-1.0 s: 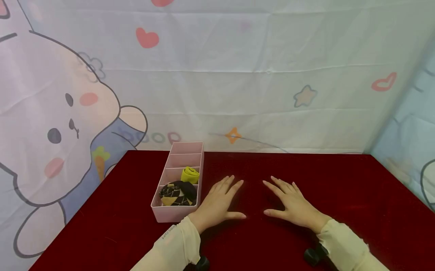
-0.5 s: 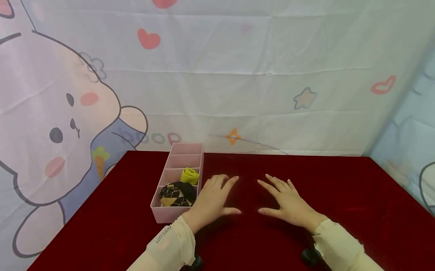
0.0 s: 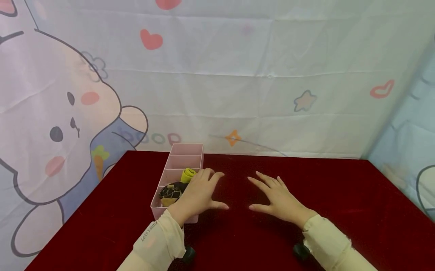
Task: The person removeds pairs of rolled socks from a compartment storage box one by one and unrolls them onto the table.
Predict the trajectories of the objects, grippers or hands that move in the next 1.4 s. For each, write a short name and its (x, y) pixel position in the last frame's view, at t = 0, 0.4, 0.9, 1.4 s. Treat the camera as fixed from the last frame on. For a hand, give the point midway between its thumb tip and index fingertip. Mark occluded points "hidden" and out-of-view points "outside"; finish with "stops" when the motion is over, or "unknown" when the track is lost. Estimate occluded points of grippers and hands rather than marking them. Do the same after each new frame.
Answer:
left hand: (224, 188) (208, 188) (187, 187) (172, 190)
right hand: (246, 188) (236, 181) (221, 178) (196, 179)

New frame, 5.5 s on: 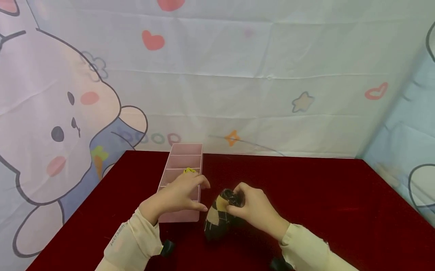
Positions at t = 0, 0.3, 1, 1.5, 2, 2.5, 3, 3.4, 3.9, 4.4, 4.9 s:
black and tan argyle socks: (222, 213) (229, 228) (246, 229) (243, 225) (240, 223) (239, 220) (238, 216) (238, 213) stops
left hand: (207, 195) (215, 211) (235, 233) (229, 217) (224, 210) (233, 222) (235, 229) stops
right hand: (229, 199) (235, 211) (249, 213) (247, 212) (241, 213) (242, 209) (240, 200) (238, 194) (239, 196) (238, 195) (239, 193)

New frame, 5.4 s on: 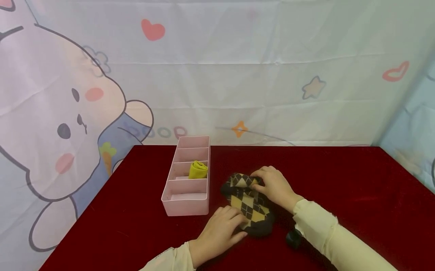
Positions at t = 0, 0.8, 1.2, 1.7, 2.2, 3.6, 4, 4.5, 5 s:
right hand: (247, 179) (244, 172) (244, 174) (243, 170) (244, 164) (246, 158) stops

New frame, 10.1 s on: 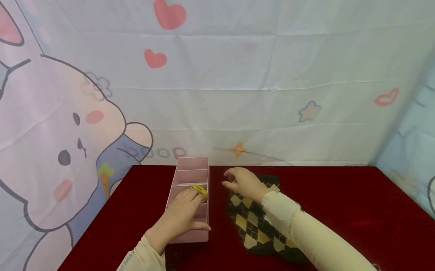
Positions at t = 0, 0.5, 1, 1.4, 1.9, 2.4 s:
left hand: (207, 209) (190, 212) (187, 212) (187, 212) unknown
right hand: (221, 177) (201, 182) (197, 192) (197, 192) (198, 185) (202, 180)

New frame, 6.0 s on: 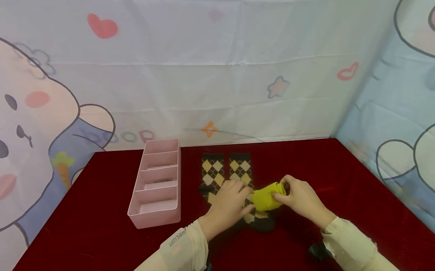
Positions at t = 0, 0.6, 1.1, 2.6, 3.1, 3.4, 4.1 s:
yellow socks: (268, 197) (281, 201) (278, 201) (274, 192) stops
left hand: (250, 195) (267, 202) (267, 199) (263, 200) stops
right hand: (271, 188) (281, 191) (276, 194) (268, 177) (268, 180) (268, 182) (267, 176)

